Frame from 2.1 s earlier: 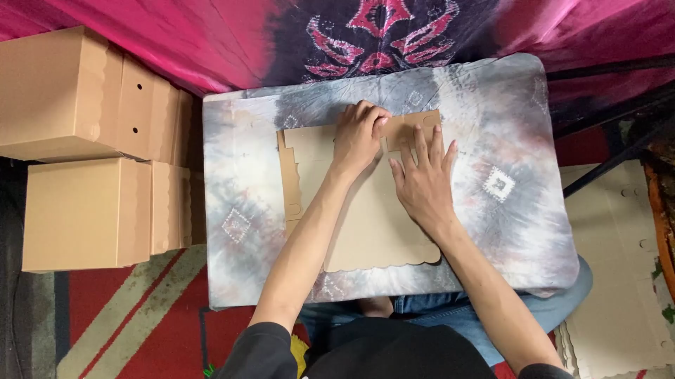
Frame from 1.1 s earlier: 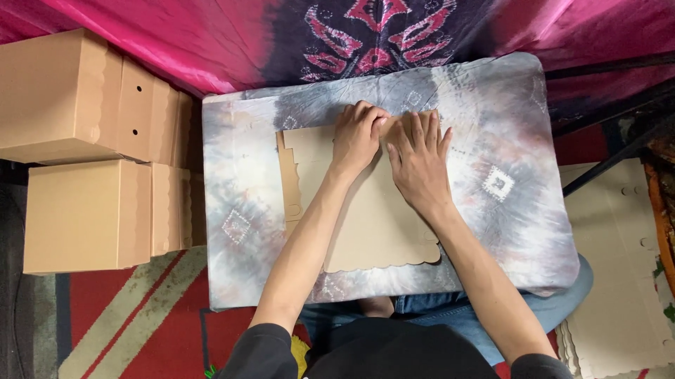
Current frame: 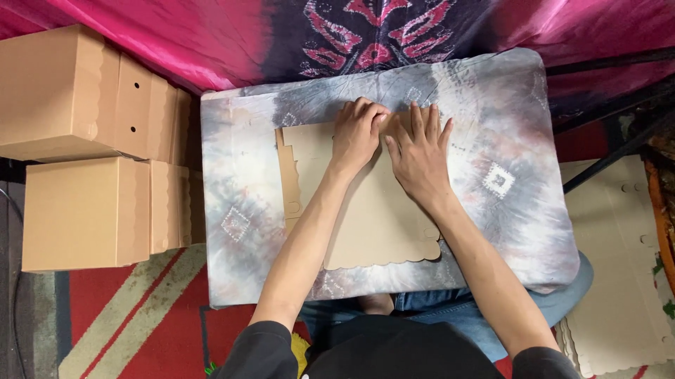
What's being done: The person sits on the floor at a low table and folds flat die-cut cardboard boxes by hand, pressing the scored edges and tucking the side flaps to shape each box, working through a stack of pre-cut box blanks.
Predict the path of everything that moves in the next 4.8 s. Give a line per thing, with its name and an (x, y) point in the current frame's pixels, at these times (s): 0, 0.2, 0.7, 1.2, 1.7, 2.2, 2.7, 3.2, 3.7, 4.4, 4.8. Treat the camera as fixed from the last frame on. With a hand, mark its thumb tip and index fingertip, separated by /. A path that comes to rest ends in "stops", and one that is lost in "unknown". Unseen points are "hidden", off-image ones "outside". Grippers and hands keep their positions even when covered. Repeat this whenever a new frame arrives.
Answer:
right hand: (386, 137)/(397, 119) (389, 149)/(398, 134) (388, 146)/(397, 130) (385, 136)/(398, 122) (383, 135)/(397, 126) (384, 134)/(395, 115) (389, 145)/(397, 126) (394, 155)/(400, 139) (394, 164)/(402, 142) (389, 163)/(398, 144) (388, 159)/(397, 139)

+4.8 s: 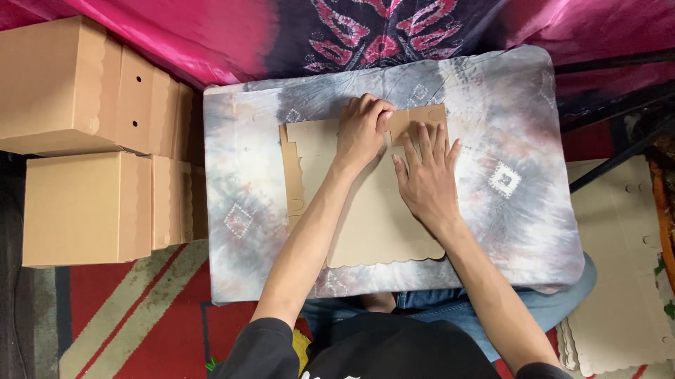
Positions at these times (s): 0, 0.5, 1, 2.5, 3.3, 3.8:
right hand: (394, 156)/(403, 135) (397, 149)/(406, 130) (395, 141)/(405, 122) (390, 132)/(402, 112) (395, 152)/(404, 133) (393, 133)/(404, 111)

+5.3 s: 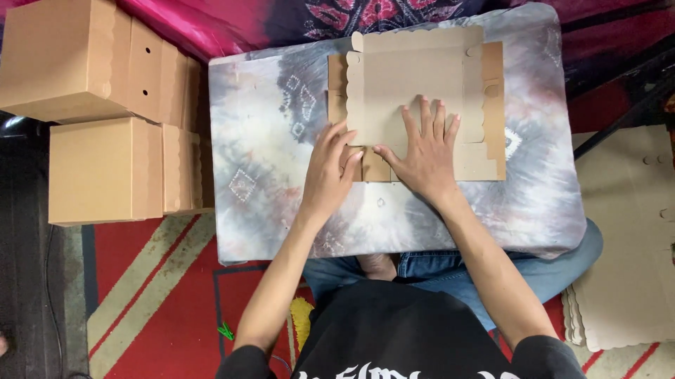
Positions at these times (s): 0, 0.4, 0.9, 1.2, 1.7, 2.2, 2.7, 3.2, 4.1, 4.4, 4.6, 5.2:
left hand: (360, 151)/(356, 131) (365, 165)/(346, 121) (371, 130)/(355, 91) (366, 159)/(347, 123) (362, 160)/(348, 132) (366, 151)/(362, 121) (383, 139)/(388, 102) (375, 150)/(377, 108) (367, 145)/(372, 110) (369, 170)/(370, 107) (373, 179)/(365, 107) (369, 157)/(369, 106)
right hand: (371, 149)/(404, 109) (373, 150)/(404, 107) (376, 147)/(408, 105) (375, 147)/(405, 106) (373, 145)/(405, 105) (373, 145)/(405, 105) (379, 139)/(410, 99) (377, 138)/(406, 97) (370, 151)/(405, 91) stops

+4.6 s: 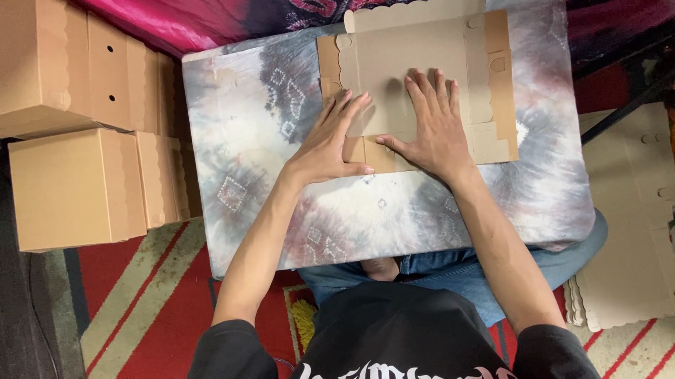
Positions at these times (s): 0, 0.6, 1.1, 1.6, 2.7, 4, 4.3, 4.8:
left hand: (375, 174)/(364, 97) (370, 151)/(368, 96) (376, 170)/(362, 94) (370, 152)/(364, 93) (373, 138)/(375, 93) (377, 178)/(371, 95) (377, 138)/(368, 84) (372, 137)/(362, 81)

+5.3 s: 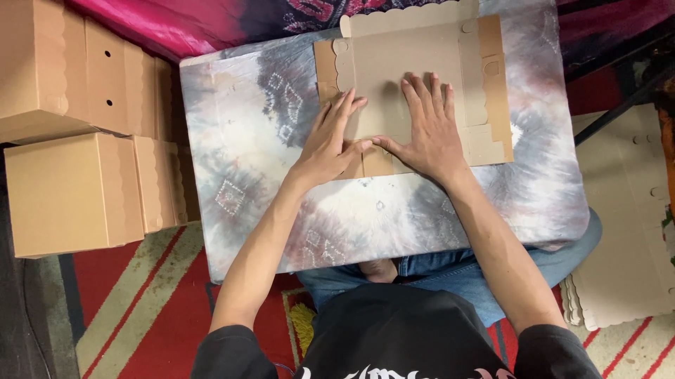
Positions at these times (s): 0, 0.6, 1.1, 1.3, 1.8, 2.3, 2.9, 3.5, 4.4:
left hand: (371, 143)/(352, 88) (363, 138)/(348, 87) (374, 144)/(350, 90) (372, 159)/(356, 94) (368, 144)/(347, 87) (359, 133)/(349, 89) (358, 135)/(352, 89) (361, 141)/(357, 98) (370, 180)/(360, 103)

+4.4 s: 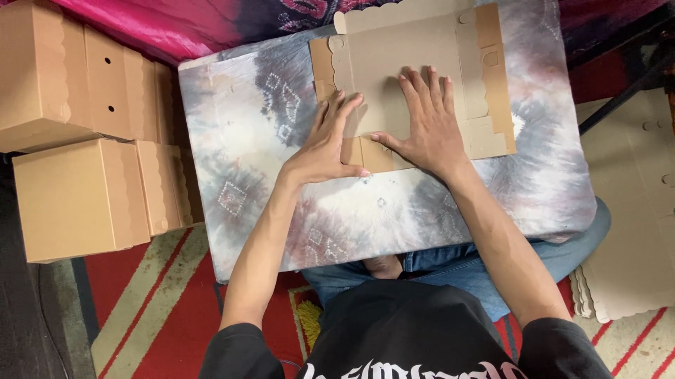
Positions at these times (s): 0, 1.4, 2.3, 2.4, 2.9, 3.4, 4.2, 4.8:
left hand: (370, 176)/(358, 99) (373, 172)/(362, 95) (371, 151)/(358, 92) (373, 168)/(359, 94) (373, 176)/(357, 95) (367, 147)/(356, 92) (363, 159)/(357, 117) (364, 158)/(339, 125)

